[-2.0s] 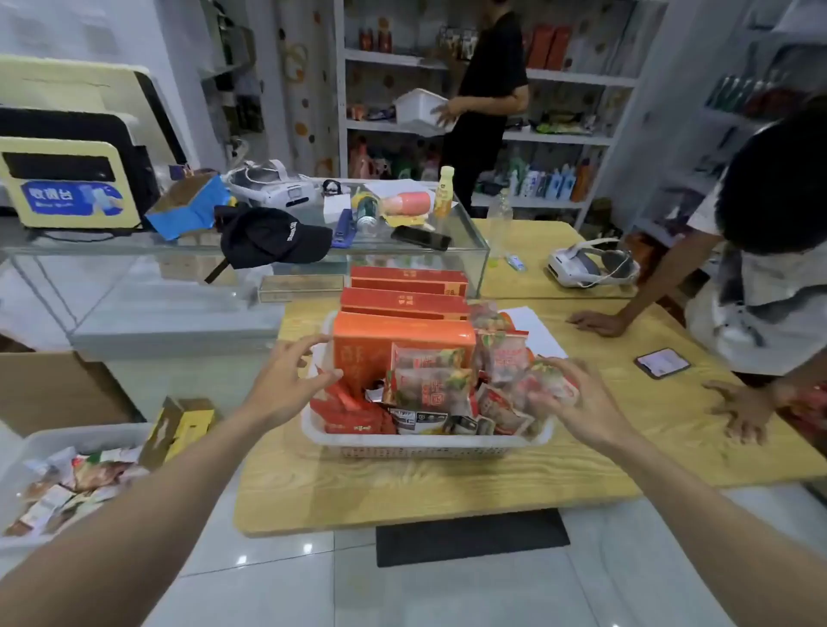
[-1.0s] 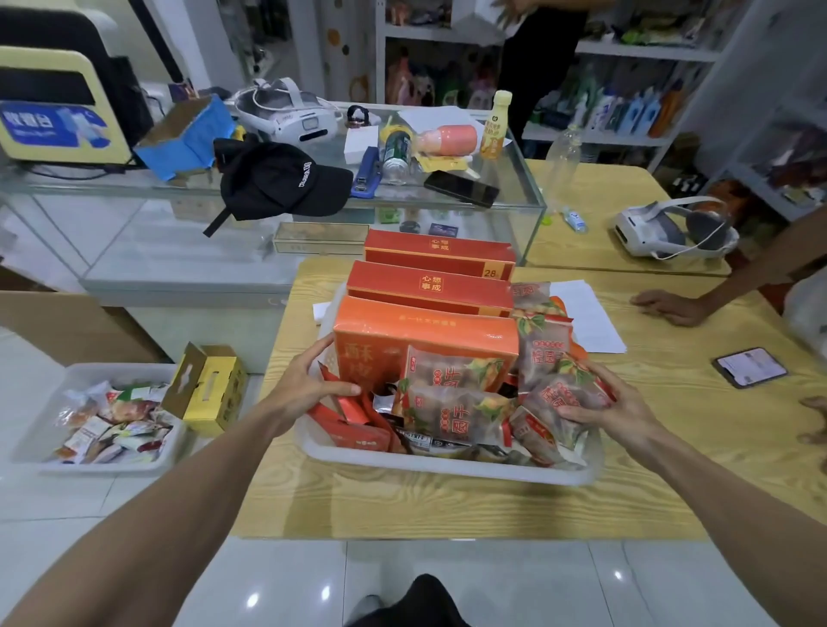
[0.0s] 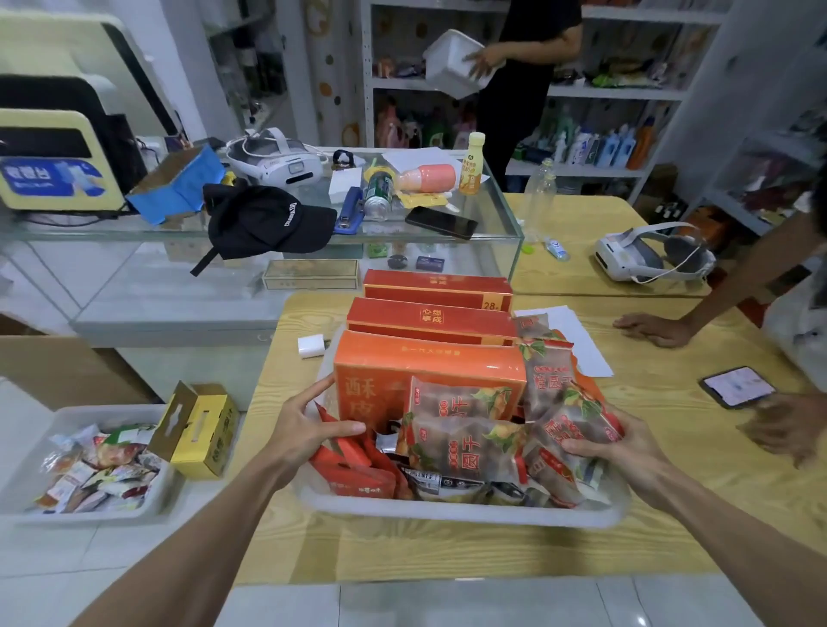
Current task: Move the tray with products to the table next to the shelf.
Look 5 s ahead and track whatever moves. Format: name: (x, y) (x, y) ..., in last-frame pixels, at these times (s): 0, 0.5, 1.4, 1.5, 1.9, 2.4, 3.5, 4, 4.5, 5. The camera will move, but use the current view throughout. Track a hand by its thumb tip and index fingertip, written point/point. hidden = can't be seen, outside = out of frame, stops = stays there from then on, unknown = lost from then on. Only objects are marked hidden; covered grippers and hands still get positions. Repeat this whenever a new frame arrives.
white plastic tray of snacks: (459, 424) (457, 438) (513, 463) (527, 477) outside outside hidden hidden hidden hidden
red gift box: (437, 291) (439, 295) (511, 282) (539, 289) (764, 430) hidden hidden hidden hidden hidden
red gift box: (432, 322) (431, 331) (495, 328) (518, 334) (690, 464) outside hidden hidden hidden hidden
orange cashew box: (429, 374) (429, 382) (488, 396) (506, 406) (632, 556) outside hidden hidden hidden hidden
left hand: (368, 429)/(342, 368) (370, 428)/(360, 377) (419, 431)/(385, 373) (430, 443)/(402, 378) (497, 544)/(492, 450) outside unknown
right hand: (564, 453)/(566, 414) (560, 466)/(561, 415) (658, 517)/(669, 427) (692, 554)/(709, 457) outside unknown

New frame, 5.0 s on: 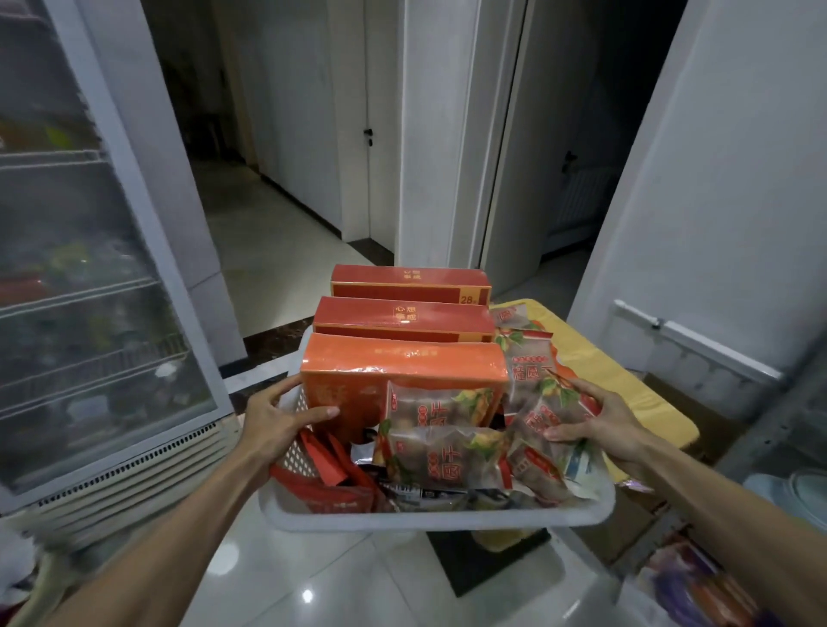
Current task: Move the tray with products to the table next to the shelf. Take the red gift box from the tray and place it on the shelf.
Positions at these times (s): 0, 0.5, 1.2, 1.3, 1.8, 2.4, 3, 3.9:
white plastic tray of snacks: (437, 427) (480, 339) (500, 322) (500, 321) (495, 316) (498, 308) stops
red gift box: (411, 284) (441, 251) (453, 258) (454, 257) (451, 255) (454, 249) (445, 258) (498, 170)
red gift box: (404, 319) (435, 282) (450, 286) (451, 286) (448, 282) (456, 275) stops
orange cashew box: (403, 376) (447, 318) (468, 314) (469, 313) (465, 307) (470, 301) stops
left hand: (337, 409)/(312, 367) (416, 339)/(382, 323) (449, 332)/(425, 321) (448, 331)/(427, 319) (445, 326)/(424, 316) (417, 262)/(404, 258) (419, 265)/(412, 251) (467, 158)/(433, 111)
right hand: (548, 439)/(552, 381) (550, 339)/(541, 313) (550, 316)/(536, 298) (549, 313)/(535, 295) (543, 311)/(531, 294) (503, 254)/(497, 237) (474, 257)/(469, 244) (529, 174)/(526, 147)

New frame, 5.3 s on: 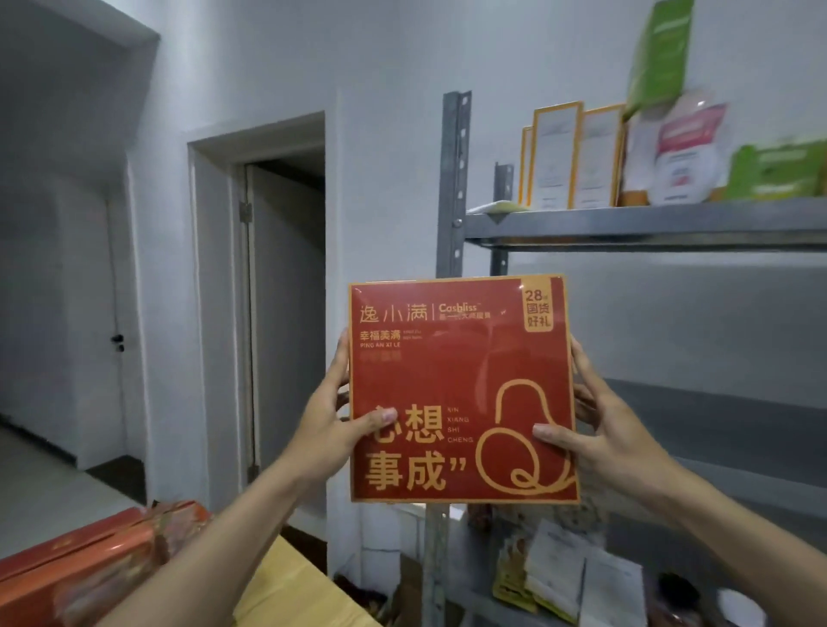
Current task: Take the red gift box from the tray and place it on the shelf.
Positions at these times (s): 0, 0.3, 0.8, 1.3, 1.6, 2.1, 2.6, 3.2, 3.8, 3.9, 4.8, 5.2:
red gift box: (463, 390) (572, 362) (592, 334) (579, 333) (575, 336) (573, 335) (563, 333) stops
left hand: (398, 407)/(343, 321) (512, 370)/(464, 301) (555, 336)/(528, 292) (546, 335)/(524, 297) (541, 337)/(520, 302) (540, 338)/(519, 303) (532, 346)/(516, 333) (543, 391)/(528, 361) (347, 461)/(326, 412) (283, 475)/(267, 423) (23, 546)/(15, 515) (11, 554)/outside
right hand: (533, 425)/(569, 327) (638, 392)/(674, 310) (636, 355)/(670, 302) (614, 351)/(644, 312) (606, 355)/(636, 315) (605, 355)/(636, 316) (617, 350)/(633, 340) (575, 412)/(575, 375) (370, 475)/(378, 417) (309, 488)/(322, 426) (123, 525)/(126, 494) (125, 510)/(131, 490)

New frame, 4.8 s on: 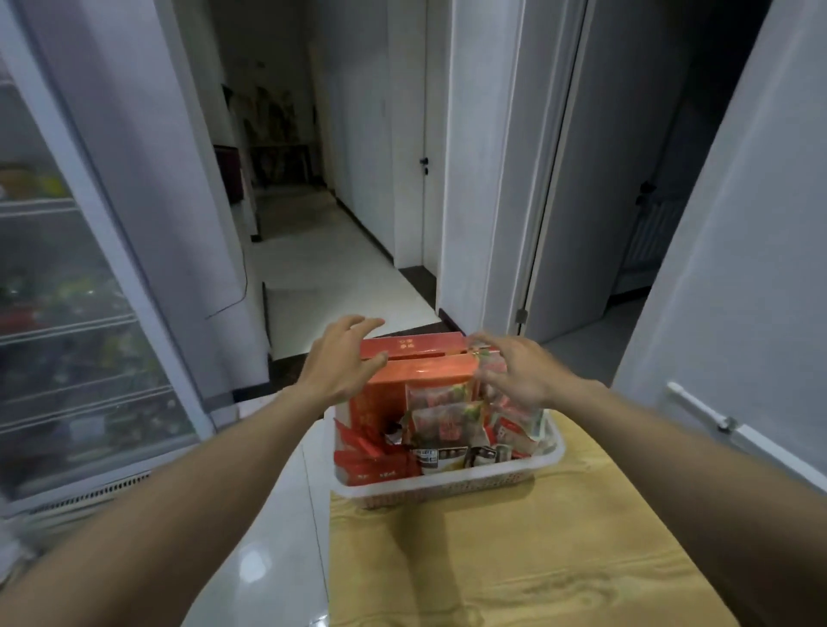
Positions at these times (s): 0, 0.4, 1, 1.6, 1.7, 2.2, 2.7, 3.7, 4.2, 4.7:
red gift box: (413, 345) (409, 341) (405, 344) (397, 279) (397, 265) (425, 233) (637, 338) hidden hidden hidden
left hand: (389, 350)/(381, 316) (375, 342)/(366, 324) (368, 348)/(369, 326) (339, 227)/(338, 217) (338, 210)/(323, 191) (362, 263)/(312, 193) (473, 363)/(399, 192) unknown
right hand: (469, 368)/(469, 330) (456, 337)/(458, 317) (448, 340)/(449, 322) (442, 278)/(452, 240) (447, 262)/(457, 223) (480, 264)/(530, 170) (772, 493)/outside unknown

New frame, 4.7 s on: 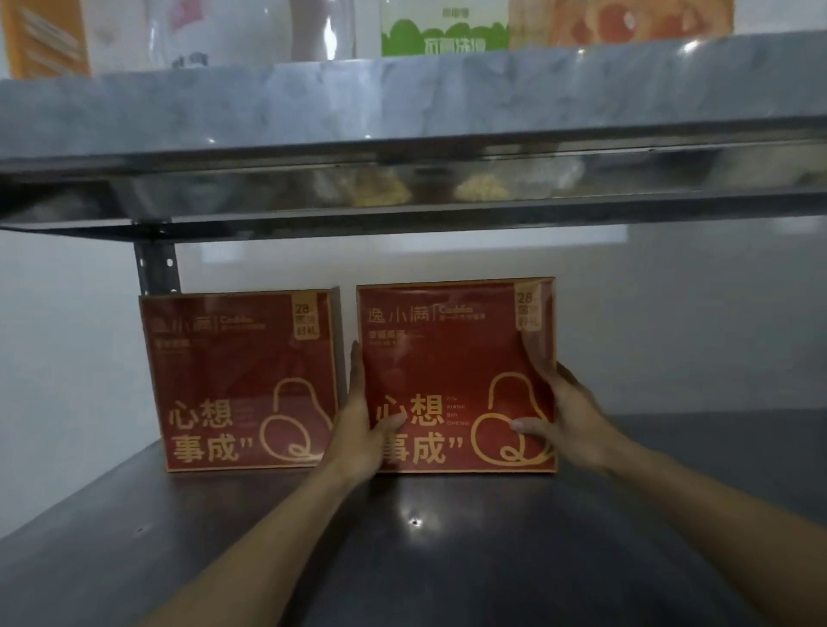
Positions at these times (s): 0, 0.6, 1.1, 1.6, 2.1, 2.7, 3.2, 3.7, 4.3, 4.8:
left hand: (404, 409)/(366, 353) (404, 404)/(358, 339) (389, 427)/(376, 370) (322, 551)/(304, 494) unknown
right hand: (508, 418)/(525, 324) (500, 413)/(517, 326) (529, 418)/(539, 358) (387, 592)/(410, 473) unknown

